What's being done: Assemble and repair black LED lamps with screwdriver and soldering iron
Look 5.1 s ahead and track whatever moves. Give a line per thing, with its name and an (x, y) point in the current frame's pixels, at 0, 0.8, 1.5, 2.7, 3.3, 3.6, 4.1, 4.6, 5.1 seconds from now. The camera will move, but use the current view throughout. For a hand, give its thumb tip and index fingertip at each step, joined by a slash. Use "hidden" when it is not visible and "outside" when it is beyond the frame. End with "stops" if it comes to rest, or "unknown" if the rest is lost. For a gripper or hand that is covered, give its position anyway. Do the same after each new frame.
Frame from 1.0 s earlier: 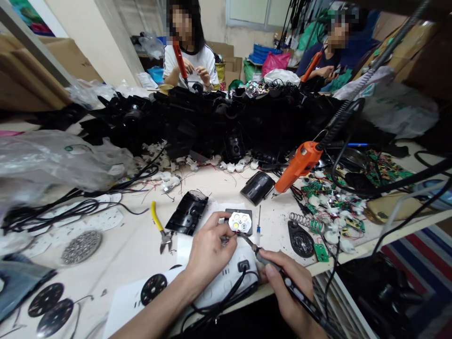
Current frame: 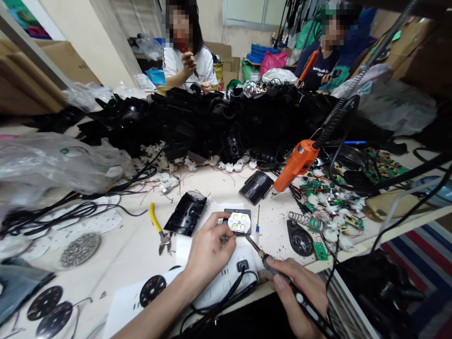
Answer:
black soldering iron with grey grip: (297, 294) (304, 298) (354, 321) (299, 292) (288, 280) (288, 280) (293, 285) (303, 290) (308, 291)
left hand: (228, 236)/(232, 244) (230, 232)/(233, 230) (234, 237)/(236, 240) (232, 233)/(234, 226) (231, 234)/(235, 224) (231, 234)/(235, 224) (230, 234)/(235, 224) (232, 235)/(234, 226) (229, 231)/(229, 227)
right hand: (280, 277)/(269, 265) (288, 279)/(276, 266) (326, 284)/(320, 272) (277, 272)/(268, 261) (268, 263)/(261, 255) (268, 262)/(259, 255) (273, 270)/(264, 259) (281, 273)/(273, 261) (287, 272)/(279, 259)

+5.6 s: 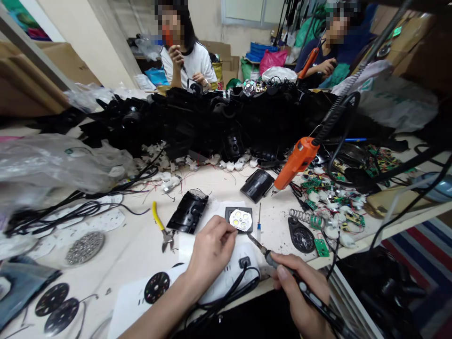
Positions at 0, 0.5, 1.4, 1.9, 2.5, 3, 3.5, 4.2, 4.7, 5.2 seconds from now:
black soldering iron with grey grip: (302, 287) (293, 284) (286, 283) (304, 300) (400, 275) (363, 251) stops
black perforated disc: (157, 287) (157, 287) (157, 287) (157, 287) (157, 287) (157, 287) (157, 287) (155, 289) (189, 236) (245, 207)
left hand: (232, 231)/(236, 236) (231, 233)/(234, 240) (231, 233)/(235, 241) (232, 233)/(236, 240) (233, 233)/(235, 241) (206, 222)/(209, 222) (134, 285)/(136, 270) (156, 305)/(166, 276) (192, 249)/(196, 226) (250, 218)/(253, 202)
right hand: (281, 269)/(271, 258) (272, 267)/(264, 254) (265, 264)/(258, 255) (286, 282)/(276, 268) (357, 236)/(346, 234) (284, 253)/(285, 249) (243, 227)/(242, 210) (250, 234)/(250, 213) (240, 223)/(235, 222) (293, 187)/(316, 175)

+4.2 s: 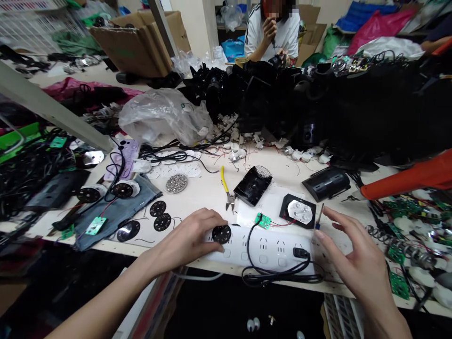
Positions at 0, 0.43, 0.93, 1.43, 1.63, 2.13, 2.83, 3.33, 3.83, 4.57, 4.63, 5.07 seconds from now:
white LED module with small motor: (300, 211) (299, 210) hidden hidden hidden hidden (320, 216) (320, 216) (320, 216) (320, 216) (320, 216) (314, 213)
black perforated disc: (222, 234) (259, 205) (315, 200) (320, 210) (325, 210) (323, 210) (316, 203) (317, 205) (316, 203) (302, 200) (301, 205) (301, 210)
orange electric screwdriver: (417, 177) (417, 177) (417, 177) outside hidden outside hidden hidden hidden hidden hidden outside
left hand: (222, 245)/(231, 228) (260, 217)/(266, 199) (320, 213)/(325, 198) (327, 225)/(334, 208) (330, 226)/(338, 209) (328, 227)/(335, 210) (322, 198)/(324, 190) (322, 200)/(323, 189) (319, 203)/(323, 191) (308, 209)/(308, 188) (305, 214)/(309, 194) (302, 220)/(309, 203)
right hand: (322, 229)/(323, 208) (321, 215)/(314, 211) (409, 202)/outside unknown

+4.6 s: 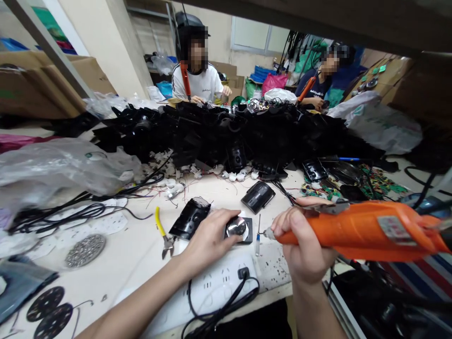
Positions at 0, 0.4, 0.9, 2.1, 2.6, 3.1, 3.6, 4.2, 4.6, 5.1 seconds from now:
white LED module with small motor: (241, 231) (238, 232) (234, 232) (231, 232) (233, 232) (234, 227) (217, 226) (213, 214) (199, 209) (181, 219)
black perforated disc: (236, 226) (238, 230) (237, 230) (239, 230) (240, 230) (237, 224) (221, 220) (223, 208) hidden hidden
orange electric screwdriver: (350, 231) (317, 220) (287, 210) (253, 196) (268, 196) (288, 187) (286, 176) stops
black lamp housing half shell: (191, 218) (191, 218) (191, 218) (191, 218) (191, 218) (191, 218) (191, 218) (191, 221) (186, 219) (182, 234)
small green circuit board with black cord: (209, 256) (209, 256) (209, 256) (209, 256) (209, 256) (209, 256) (209, 256) (219, 243) (223, 240) (215, 248)
left hand: (239, 234)/(240, 213) (240, 240)/(243, 221) (237, 240)/(242, 227) (241, 240)/(243, 225) (242, 240)/(242, 226) (243, 237)/(236, 221) (232, 234)/(224, 223) (183, 212)/(179, 211) (173, 212)/(173, 212) (175, 219)/(201, 216)
right hand: (293, 209)/(302, 203) (270, 208)/(276, 199) (253, 202)/(261, 195) (226, 201)/(238, 192) (235, 200)/(247, 192) (266, 184)/(280, 177) (236, 235)/(224, 235) (236, 212)/(235, 215) (214, 211)/(224, 211) (201, 217)/(214, 216)

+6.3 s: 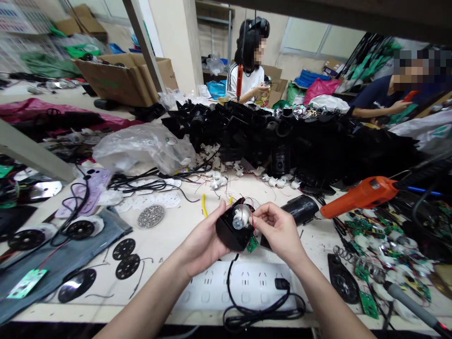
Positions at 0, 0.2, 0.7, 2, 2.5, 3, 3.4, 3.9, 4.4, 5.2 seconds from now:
white LED module with small motor: (242, 218) (241, 217) (241, 218) (245, 222) (247, 220) (240, 216) (240, 221) (239, 218) (237, 215) (229, 218)
small green circuit board with black cord: (253, 244) (252, 243) (252, 245) (260, 245) (263, 243) (258, 240) (256, 244) (255, 241) (255, 236) (250, 236)
left hand: (227, 201)/(245, 209) (227, 200)/(244, 208) (228, 201)/(246, 207) (232, 210)/(248, 211) (235, 210)/(242, 211) (230, 207)/(244, 209) (231, 210)/(240, 210) (231, 208)/(242, 207) (229, 204)/(239, 203) (223, 205)/(228, 206)
right hand: (251, 218)/(254, 219) (251, 218)/(254, 219) (252, 220)/(254, 221) (256, 220)/(259, 225) (256, 217)/(261, 223) (252, 214)/(249, 214) (252, 218)/(250, 224) (254, 216)/(247, 219) (256, 213)/(243, 211) (243, 214)/(231, 211)

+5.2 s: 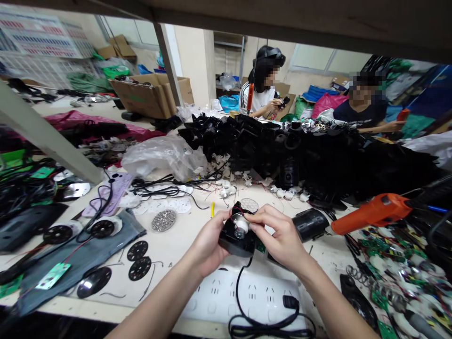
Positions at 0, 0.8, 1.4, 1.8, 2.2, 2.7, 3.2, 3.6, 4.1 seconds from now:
white LED module with small motor: (240, 227) (242, 225) (244, 224) (236, 215) (234, 212) (226, 218) (230, 221) (239, 229) (252, 236)
black lamp housing half shell: (237, 234) (240, 231) (244, 231) (236, 219) (234, 215) (224, 218) (229, 220) (239, 226) (253, 238)
small green circuit board with black cord: (260, 246) (260, 236) (257, 232) (254, 229) (254, 226) (256, 227) (259, 232) (250, 253) (251, 258)
left hand: (234, 214)/(238, 215) (238, 209)/(241, 212) (241, 208)/(245, 211) (234, 203)/(235, 205) (231, 197)/(229, 204) (224, 205)/(215, 204) (227, 207)/(220, 207) (239, 214)/(231, 212) (253, 222)/(246, 226)
right hand: (253, 223)/(242, 220) (257, 216)/(244, 216) (255, 217)/(252, 222) (263, 217)/(255, 208) (249, 251)/(245, 216) (263, 236)/(262, 231) (274, 238)/(265, 240) (263, 247)/(251, 255) (263, 249)/(249, 251)

